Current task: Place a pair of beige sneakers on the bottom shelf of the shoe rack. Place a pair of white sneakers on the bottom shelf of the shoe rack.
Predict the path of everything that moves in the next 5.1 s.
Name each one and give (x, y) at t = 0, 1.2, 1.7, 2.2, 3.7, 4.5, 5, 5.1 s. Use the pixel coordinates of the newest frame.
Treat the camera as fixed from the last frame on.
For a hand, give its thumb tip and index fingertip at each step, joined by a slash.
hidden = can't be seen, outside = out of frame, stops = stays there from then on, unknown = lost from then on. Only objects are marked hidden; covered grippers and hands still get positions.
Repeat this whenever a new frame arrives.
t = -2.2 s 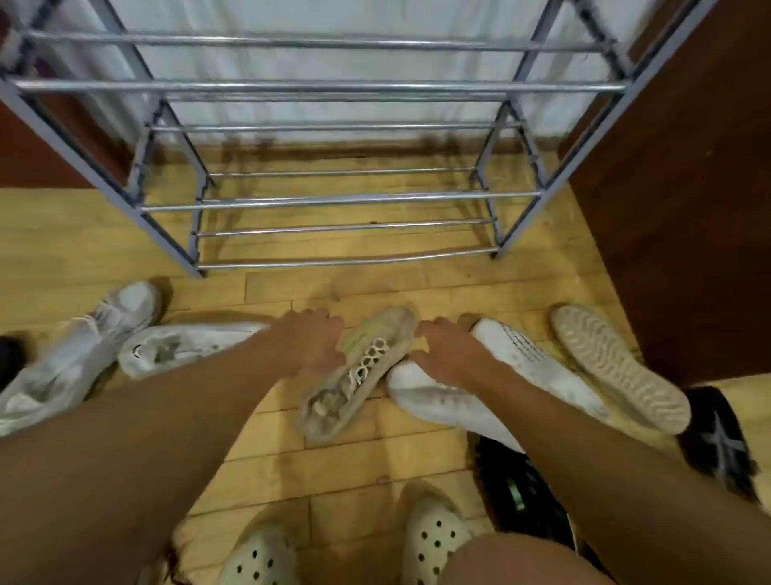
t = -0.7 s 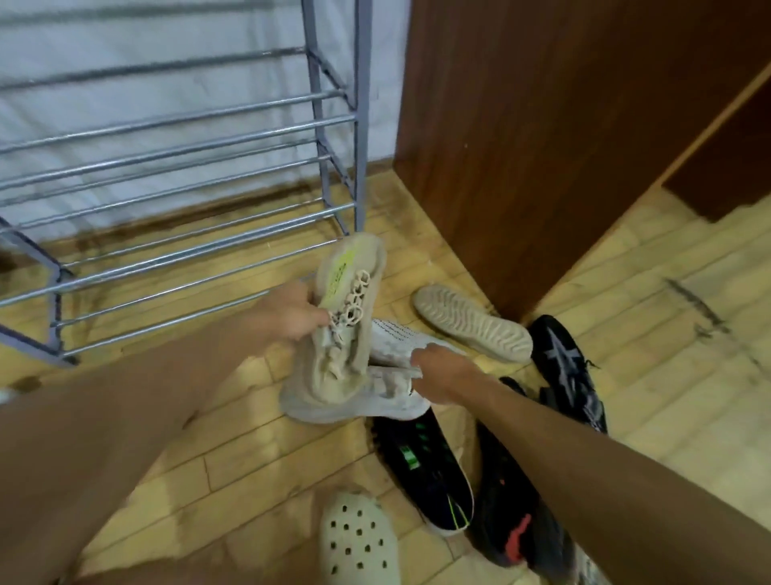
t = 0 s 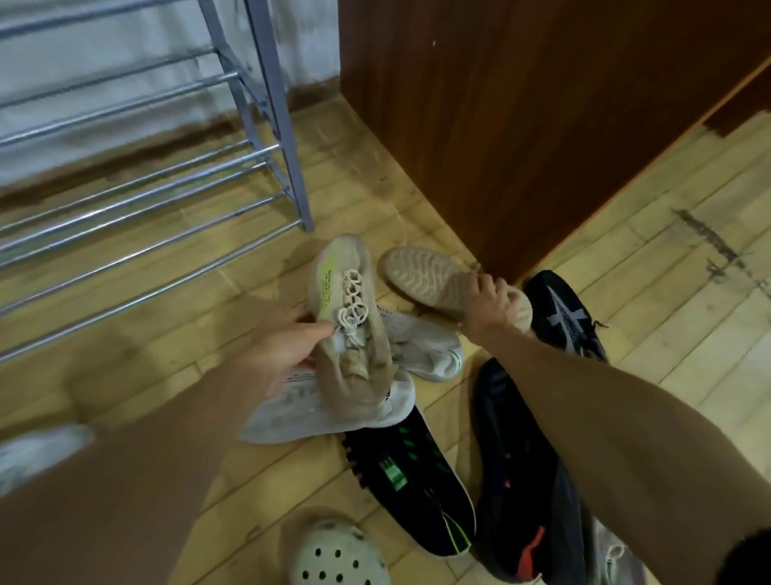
beige sneaker: (351, 328) (314, 375) (282, 363) outside outside outside stops
beige sneaker: (448, 287) (405, 344) (378, 348) (127, 373) (5, 284) stops
left hand: (334, 328)/(337, 319) (321, 416)/(314, 399) (263, 392)/(263, 389) outside outside outside (156, 340)/(180, 344) (193, 352)/(209, 362)
right hand: (469, 319)/(473, 274) (419, 370)/(418, 368) (398, 399)/(402, 379) (160, 393)/(182, 379) (27, 319)/(40, 301) (104, 360)/(112, 339) (348, 351)/(351, 325) (376, 372)/(373, 339)

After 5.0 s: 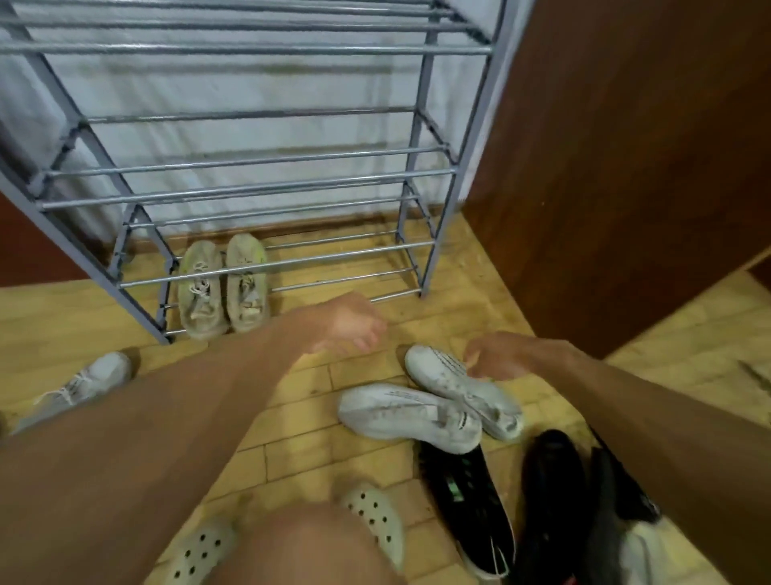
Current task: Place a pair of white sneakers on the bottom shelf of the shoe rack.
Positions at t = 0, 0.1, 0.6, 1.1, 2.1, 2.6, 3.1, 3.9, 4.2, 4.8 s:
white sneaker with black heel label: (410, 416) (410, 416) (411, 422) (404, 434) (303, 370) (271, 400) (279, 406) (323, 402) (317, 400) (387, 318)
white sneaker with black heel label: (184, 400) (184, 400) (184, 400) (184, 400) (184, 400) (184, 400) (183, 414) (264, 421) (264, 418) (329, 335)
left hand: (384, 325)/(388, 332) (391, 339)/(393, 348) (376, 397)/(376, 406) (336, 393)/(335, 405) (108, 401)/(100, 409) (123, 441)/(134, 429) (148, 404)/(152, 389) (260, 454)/(249, 441) (264, 472)/(248, 438) (318, 376)/(318, 365)
right hand: (466, 369)/(464, 358) (475, 392)/(472, 375) (451, 424)/(477, 408) (432, 429)/(455, 445) (297, 372)/(323, 360) (265, 428)/(274, 430) (288, 416)/(290, 427) (336, 441)/(339, 447) (329, 446)/(332, 446) (416, 342)/(408, 339)

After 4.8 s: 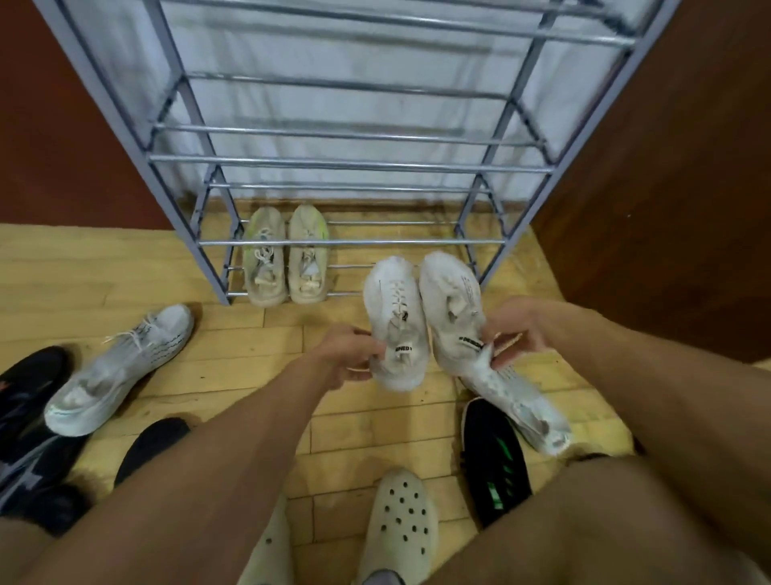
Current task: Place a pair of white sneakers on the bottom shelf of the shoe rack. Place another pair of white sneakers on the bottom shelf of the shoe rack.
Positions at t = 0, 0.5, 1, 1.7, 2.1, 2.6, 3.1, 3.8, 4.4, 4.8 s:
white sneaker with black heel label: (453, 314) (453, 271) (448, 258) (446, 251) stops
white sneaker with black heel label: (396, 322) (410, 268) (407, 258) stops
white sneaker with green trim: (520, 404) (520, 404) (520, 404) (520, 404) (507, 396) (505, 400) (429, 359) (216, 346) (246, 369) (312, 392)
white sneaker with green trim: (119, 369) (119, 369) (119, 369) (119, 369) hidden hidden hidden (124, 347) (147, 362) (248, 379)
left hand: (383, 361)/(383, 351) (400, 293)/(406, 282) (401, 287)/(401, 274) (443, 354)/(440, 358) (476, 374)/(473, 379) (469, 369)/(460, 374) (322, 331)/(322, 335) (116, 373)/(81, 361) (159, 399)/(102, 389) (267, 408)/(216, 398)
right hand: (486, 344)/(475, 339) (467, 304)/(466, 302) (459, 293)/(457, 283) (511, 363)/(511, 356) (536, 400)/(533, 381) (526, 390)/(529, 385) (449, 314)/(437, 315) (231, 345)/(235, 348) (263, 379)/(265, 380) (329, 404)/(330, 407)

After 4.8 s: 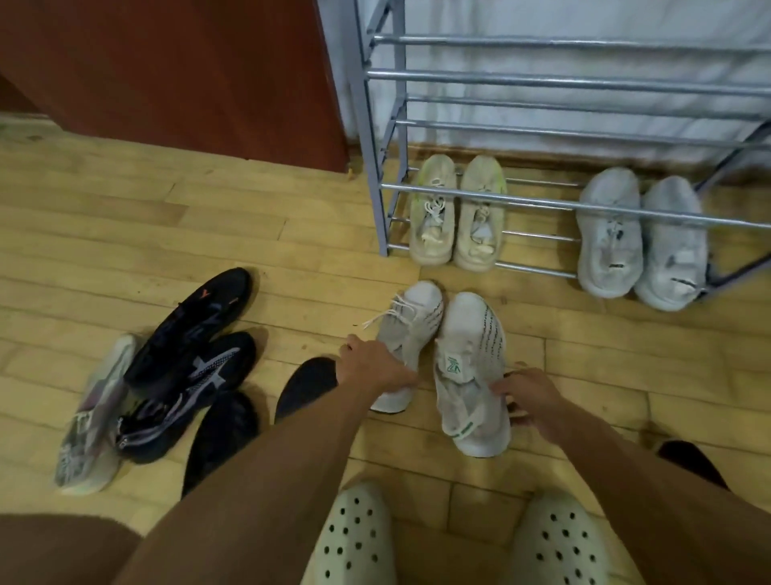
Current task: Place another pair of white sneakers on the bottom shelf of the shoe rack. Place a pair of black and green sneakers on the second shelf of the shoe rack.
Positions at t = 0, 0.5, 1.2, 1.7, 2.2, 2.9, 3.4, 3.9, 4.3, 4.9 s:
white sneaker with green trim: (471, 374) (490, 381) (521, 376) (595, 232) (517, 150) (515, 146) (516, 139) stops
white sneaker with green trim: (405, 341) (431, 366) (440, 374) (463, 223) (450, 150) (451, 141) stops
black and green sneaker: (305, 388) (305, 388) (305, 388) (305, 388) (305, 388) (305, 388) (305, 388) (305, 388) (304, 449) (327, 421)
left hand: (424, 380)/(370, 352) (424, 403)/(422, 404) (430, 406)/(426, 405) (446, 263)/(439, 256) (436, 167)/(446, 164) (437, 172)/(403, 163) (250, 247)/(254, 240) (235, 402)/(246, 394) (325, 423)/(273, 402) (299, 400)/(300, 402)
right hand: (492, 394)/(491, 397) (508, 450)/(517, 445) (568, 427)/(577, 429) (643, 318)/(640, 311) (530, 186)/(549, 179) (530, 195)/(560, 162) (413, 234)/(418, 237) (265, 347)/(272, 348) (330, 386)/(336, 379) (370, 404)/(371, 415)

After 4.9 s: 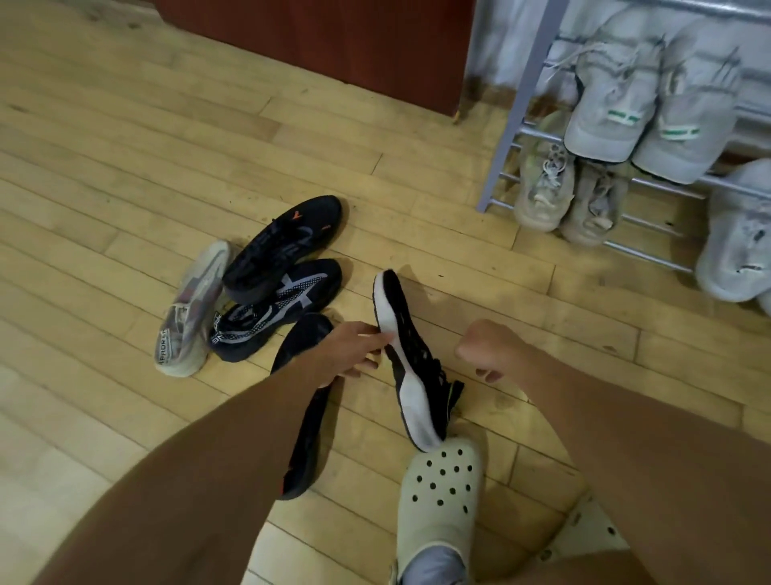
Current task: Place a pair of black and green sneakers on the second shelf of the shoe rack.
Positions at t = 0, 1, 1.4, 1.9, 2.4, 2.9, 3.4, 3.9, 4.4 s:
black and green sneaker: (412, 359) (392, 349) (465, 260) outside outside outside outside outside outside
left hand: (394, 333)/(387, 337) (380, 380)/(382, 375) (450, 289)/(451, 288) outside outside outside outside outside outside
right hand: (464, 351)/(463, 363) (420, 358)/(420, 367) (608, 252)/(601, 269) outside outside outside outside outside outside

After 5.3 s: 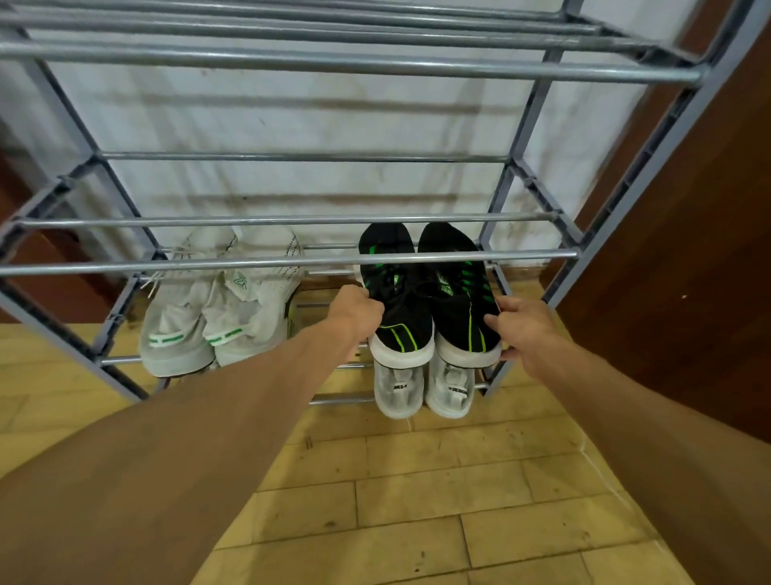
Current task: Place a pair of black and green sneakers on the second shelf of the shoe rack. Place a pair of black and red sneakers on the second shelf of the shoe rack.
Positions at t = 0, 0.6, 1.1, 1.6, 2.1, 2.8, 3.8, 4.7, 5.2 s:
black and green sneaker: (395, 293) (385, 272) (385, 272) (385, 272) (385, 272) (385, 272) (385, 272) (385, 272) hidden
left hand: (375, 315)/(387, 312) (474, 387)/(477, 399) outside outside outside outside outside unknown
right hand: (487, 318)/(482, 299) (539, 410)/(520, 414) outside outside outside outside outside outside outside

